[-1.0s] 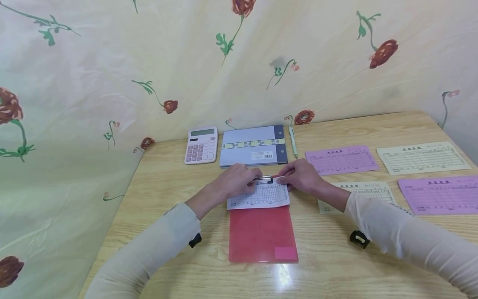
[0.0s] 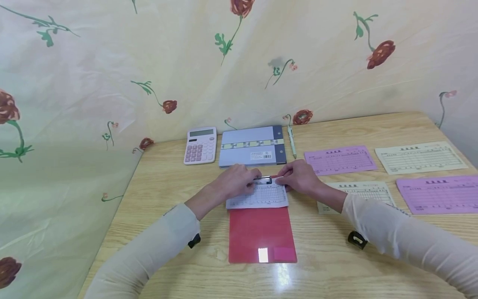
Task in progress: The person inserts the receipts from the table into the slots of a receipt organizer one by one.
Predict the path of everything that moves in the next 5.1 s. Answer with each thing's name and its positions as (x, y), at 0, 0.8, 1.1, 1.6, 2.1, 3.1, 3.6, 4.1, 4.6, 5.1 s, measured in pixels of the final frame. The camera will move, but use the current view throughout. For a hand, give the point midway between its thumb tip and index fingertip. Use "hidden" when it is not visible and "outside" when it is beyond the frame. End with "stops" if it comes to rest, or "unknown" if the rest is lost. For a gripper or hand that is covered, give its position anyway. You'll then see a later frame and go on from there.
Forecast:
right hand: (284, 180) (285, 180) (285, 180) (284, 179) (296, 168) (357, 128) (370, 136) (370, 144) stops

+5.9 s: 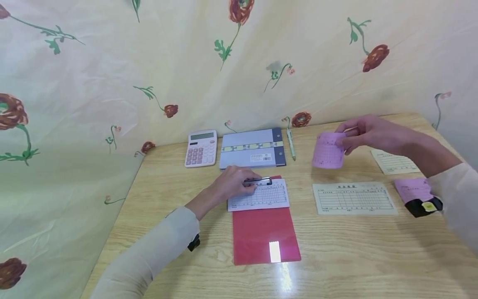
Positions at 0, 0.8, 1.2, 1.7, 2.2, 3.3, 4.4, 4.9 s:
purple receipt: (329, 150) (268, 207) (267, 209) (262, 208) (259, 203) (257, 198) stops
red clipboard: (264, 222) (266, 239) (266, 233) (265, 228) (265, 223) stops
right hand: (344, 143) (296, 191) (290, 195) (287, 191) (285, 191) (285, 190) stops

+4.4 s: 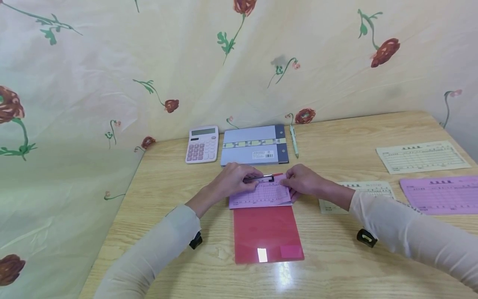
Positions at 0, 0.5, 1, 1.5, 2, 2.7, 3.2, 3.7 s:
right hand: (289, 185) (289, 185) (290, 184) (301, 171) (326, 155) (395, 131) (447, 124) (460, 135)

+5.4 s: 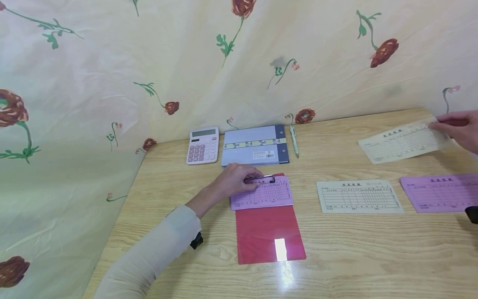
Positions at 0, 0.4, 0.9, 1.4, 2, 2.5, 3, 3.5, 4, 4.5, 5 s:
cream receipt: (405, 141) (384, 133) (337, 144) (294, 186) (273, 207) (269, 206) (264, 203) (261, 202) (261, 198) (261, 195) (261, 194)
red clipboard: (268, 220) (268, 220) (268, 220) (268, 220) (268, 220) (268, 231) (268, 223) stops
right hand: (440, 118) (415, 112) (366, 121) (316, 158) (298, 188) (296, 191) (292, 192) (292, 191) (292, 189) stops

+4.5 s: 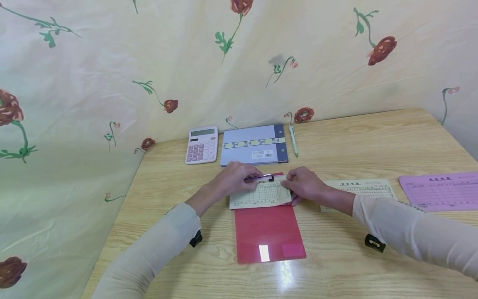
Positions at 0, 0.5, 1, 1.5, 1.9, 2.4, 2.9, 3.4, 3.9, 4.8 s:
right hand: (291, 186) (290, 185) (290, 185) (290, 184) (293, 178) (310, 157) (341, 149) (368, 167) (384, 179) (385, 186)

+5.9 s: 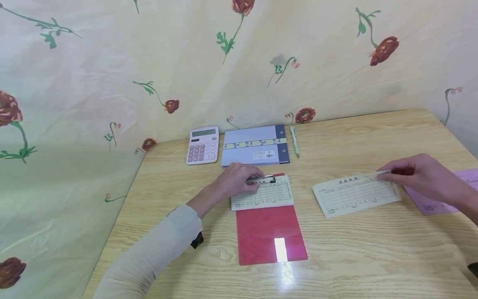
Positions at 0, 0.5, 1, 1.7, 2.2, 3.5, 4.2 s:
cream receipt: (356, 195) (337, 190) (296, 202) (269, 206) (262, 206) (260, 197) (261, 195)
right hand: (389, 177) (368, 170) (322, 180) (297, 191) (290, 192) (290, 190) (289, 187)

